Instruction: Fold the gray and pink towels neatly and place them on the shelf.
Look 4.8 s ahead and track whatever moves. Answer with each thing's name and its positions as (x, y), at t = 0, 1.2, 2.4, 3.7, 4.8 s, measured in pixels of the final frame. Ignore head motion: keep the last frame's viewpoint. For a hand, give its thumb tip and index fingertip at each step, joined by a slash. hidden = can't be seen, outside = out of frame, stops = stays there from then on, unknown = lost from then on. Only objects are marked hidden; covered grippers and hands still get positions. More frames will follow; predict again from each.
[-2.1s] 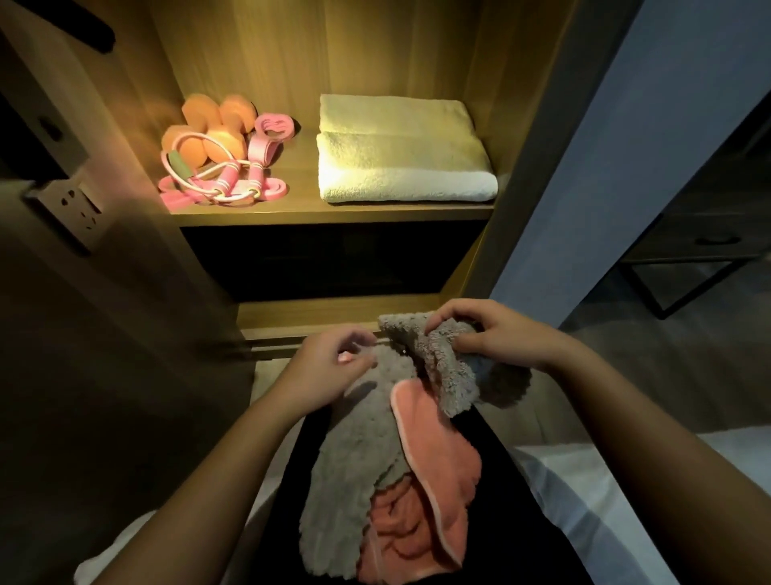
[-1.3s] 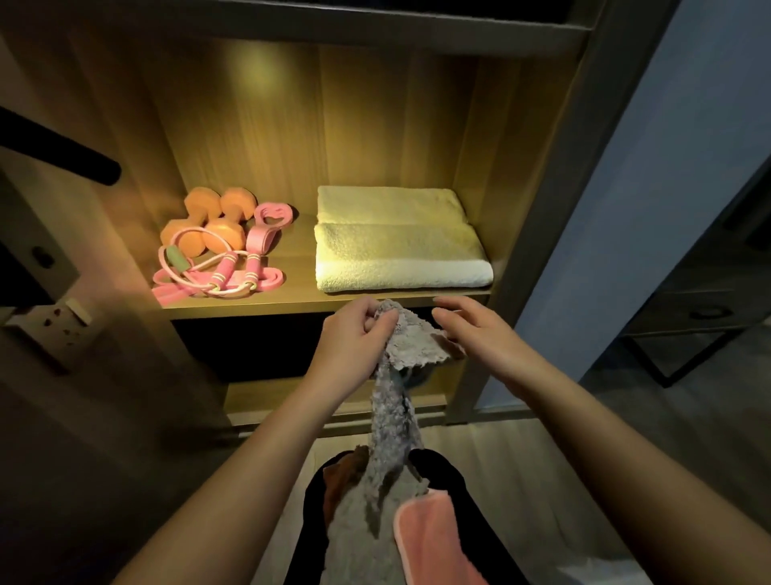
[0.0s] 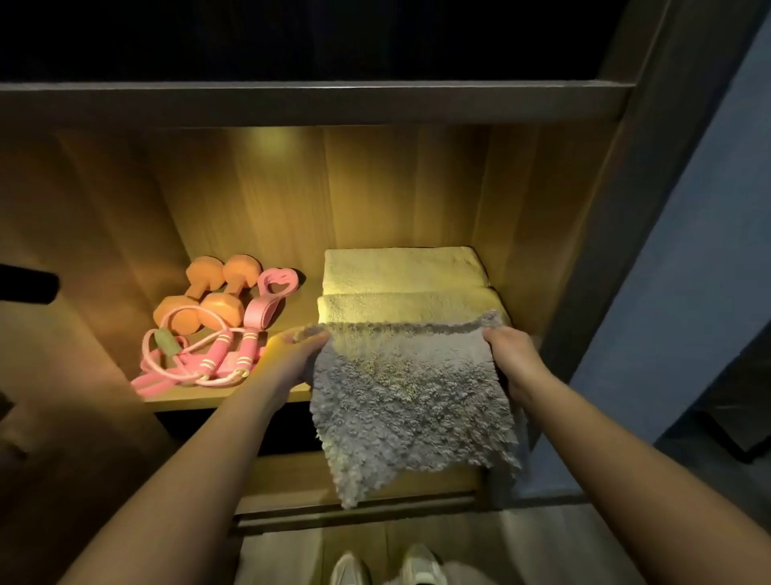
gray textured towel: (412, 398) (399, 349) (402, 361) (398, 327) (386, 509)
left hand: (331, 337)/(326, 344) (334, 344)/(312, 326) (302, 405)/(324, 390) (318, 301)/(308, 284) (227, 444)/(238, 469)
right hand: (484, 331)/(479, 345) (473, 348)/(478, 337) (515, 395)/(488, 382) (474, 307)/(475, 299) (531, 415)/(524, 454)

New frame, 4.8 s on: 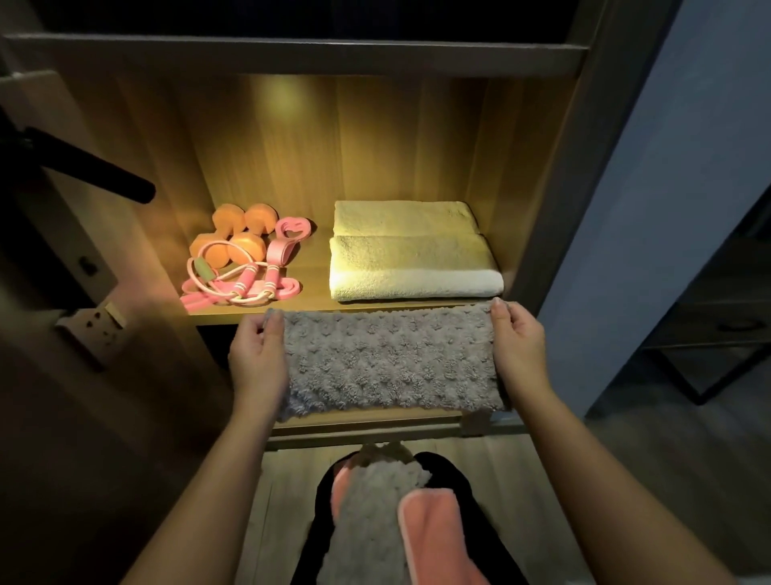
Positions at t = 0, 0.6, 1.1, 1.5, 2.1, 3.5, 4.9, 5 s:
gray textured towel: (389, 359) (383, 366) (385, 379) (389, 399) (449, 379) (392, 342) (400, 258) (401, 261)
left hand: (277, 310)/(283, 330) (281, 330)/(289, 342) (304, 331)/(307, 355) (361, 342)/(364, 360) (324, 351)/(335, 355) (294, 335)/(304, 339) (398, 251)/(393, 232) (396, 255)/(388, 237)
right hand: (496, 300)/(490, 330) (485, 327)/(481, 345) (465, 326)/(466, 347) (411, 341)/(411, 356) (445, 309)/(446, 329) (477, 314)/(471, 322) (404, 254)/(406, 236) (407, 256)/(411, 239)

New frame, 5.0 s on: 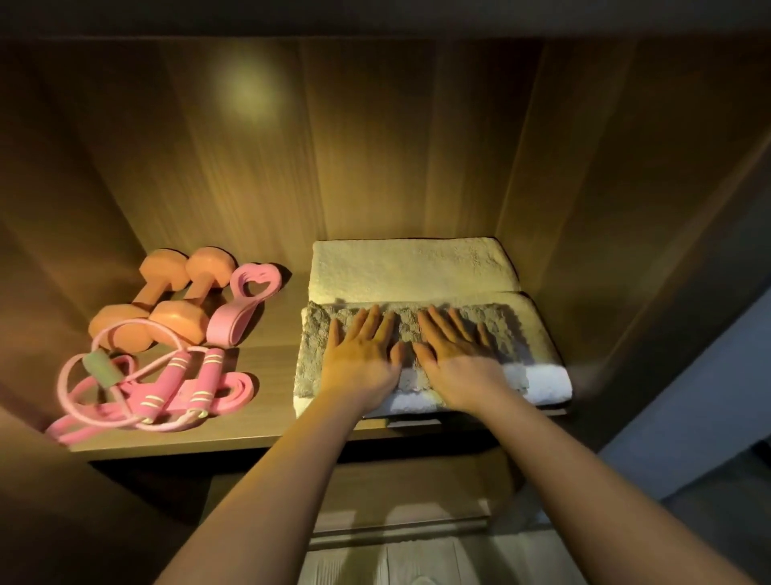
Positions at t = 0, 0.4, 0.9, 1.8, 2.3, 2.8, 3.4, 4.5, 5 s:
gray textured towel: (407, 345) (412, 346) (405, 347) (348, 351) (349, 343) (355, 348) outside (296, 579) (314, 547)
left hand: (400, 339)/(388, 305) (369, 332)/(345, 289) (460, 369)/(447, 322) (352, 309)/(357, 314) (308, 321)/(314, 306) (326, 332)/(310, 345) outside/(307, 557) (242, 494)/(268, 517) (240, 491)/(266, 480)
right hand: (418, 341)/(422, 308) (495, 340)/(511, 335) (517, 355)/(505, 369) (352, 351)/(352, 326) (367, 388)/(363, 332) (377, 334)/(403, 318) outside outside/(463, 521) outside/(398, 552)

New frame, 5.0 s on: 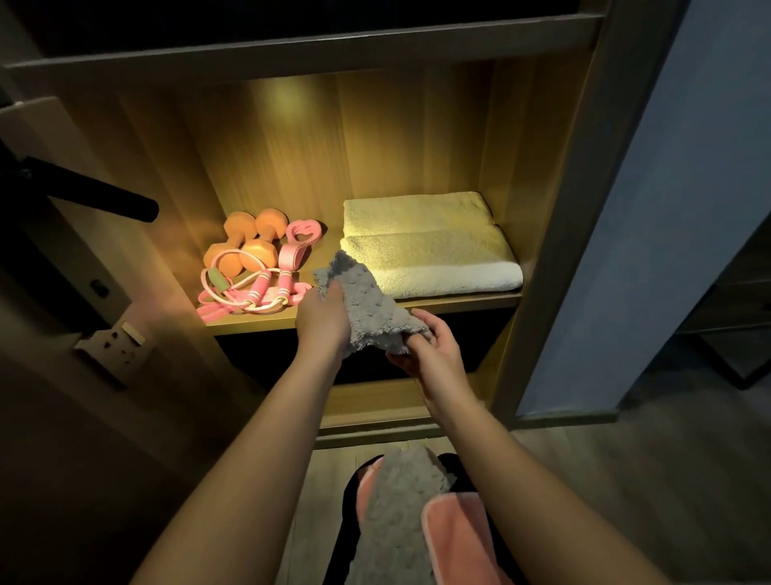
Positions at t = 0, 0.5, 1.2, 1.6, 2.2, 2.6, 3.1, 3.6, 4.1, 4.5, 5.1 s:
gray textured towel: (367, 309) (371, 324) (396, 328) (391, 280) (378, 212) stops
gray textured towel: (398, 513) (398, 513) (398, 513) (398, 513) (398, 513) (398, 513) (398, 513) (398, 513) (398, 513) (398, 513) (407, 576)
left hand: (333, 279)/(342, 283) (330, 294)/(328, 295) (343, 288)/(354, 310) (348, 249)/(358, 271) (352, 213)/(356, 222) (350, 204)/(344, 198) (370, 213)/(361, 202) (362, 217)/(345, 201) (381, 340)/(364, 309) (403, 474)/(392, 439) (398, 493)/(404, 499)
right hand: (400, 336)/(407, 313) (402, 352)/(408, 314) (443, 284)/(430, 309) (412, 252)/(415, 256) (396, 207)/(396, 212) (392, 204)/(393, 202) (383, 215)/(388, 200) (390, 211)/(398, 190) (410, 329)/(410, 292) (443, 461)/(442, 415) (426, 487)/(419, 470)

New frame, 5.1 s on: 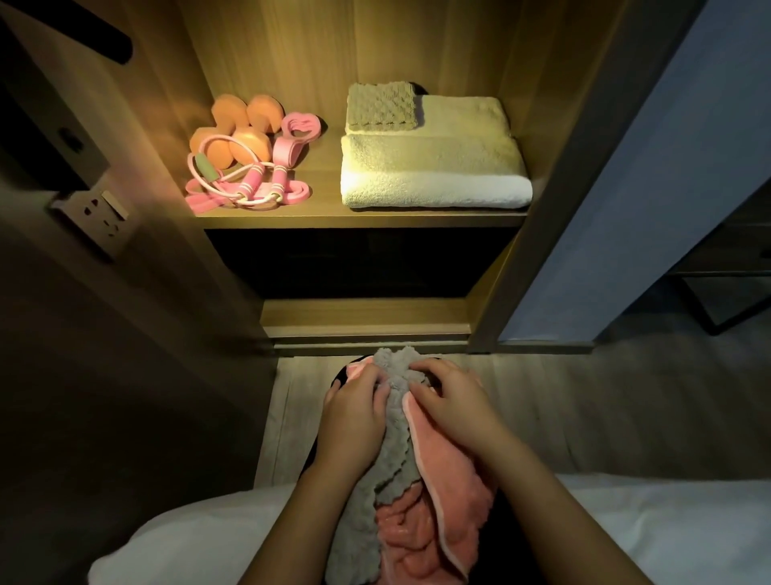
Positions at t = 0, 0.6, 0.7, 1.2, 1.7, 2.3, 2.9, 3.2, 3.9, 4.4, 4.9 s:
gray textured towel: (385, 452) (393, 453) (395, 450) (390, 451) (379, 435) (383, 361) (416, 247) (430, 276) (429, 178) (427, 189) (423, 189)
left hand: (385, 380)/(390, 385) (418, 413)/(405, 387) (414, 418)/(406, 381) (386, 401)/(396, 391) (400, 390)/(391, 382) (297, 338)/(311, 332) (286, 165)/(301, 168) (330, 188)/(338, 198) (356, 131)/(353, 148) (355, 138)/(350, 137) (413, 158)/(401, 139)
right hand: (411, 378)/(406, 364) (420, 363)/(423, 371) (421, 363)/(423, 370) (422, 365)/(424, 374) (425, 342)/(428, 353) (464, 301)/(465, 306) (562, 154)/(539, 181) (533, 161)/(524, 188) (503, 119)/(498, 131) (484, 142)/(487, 149) (436, 156)/(437, 141)

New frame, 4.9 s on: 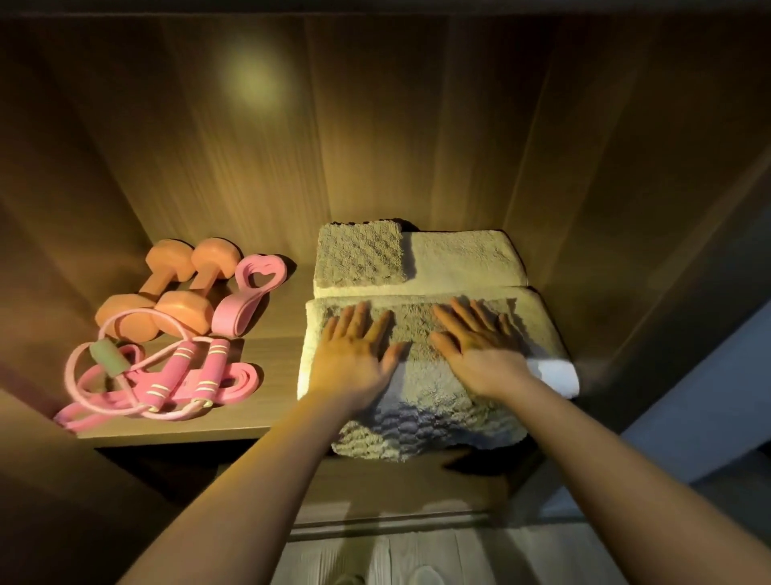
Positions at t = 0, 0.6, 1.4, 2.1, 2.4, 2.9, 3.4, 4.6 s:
gray textured towel: (419, 376) (428, 380) (436, 415) (436, 372) (424, 346) (428, 349) (428, 344) outside
left hand: (402, 341)/(385, 304) (324, 439)/(315, 431) (339, 478)/(321, 456) (322, 352)/(327, 389) (320, 313)/(323, 313) (344, 312)/(310, 307) (324, 319)/(321, 316) outside
right hand: (435, 330)/(434, 302) (539, 427)/(543, 409) (555, 470)/(561, 439) (552, 339)/(546, 366) (516, 300)/(515, 307) (493, 306)/(509, 317) (510, 301)/(519, 293) outside

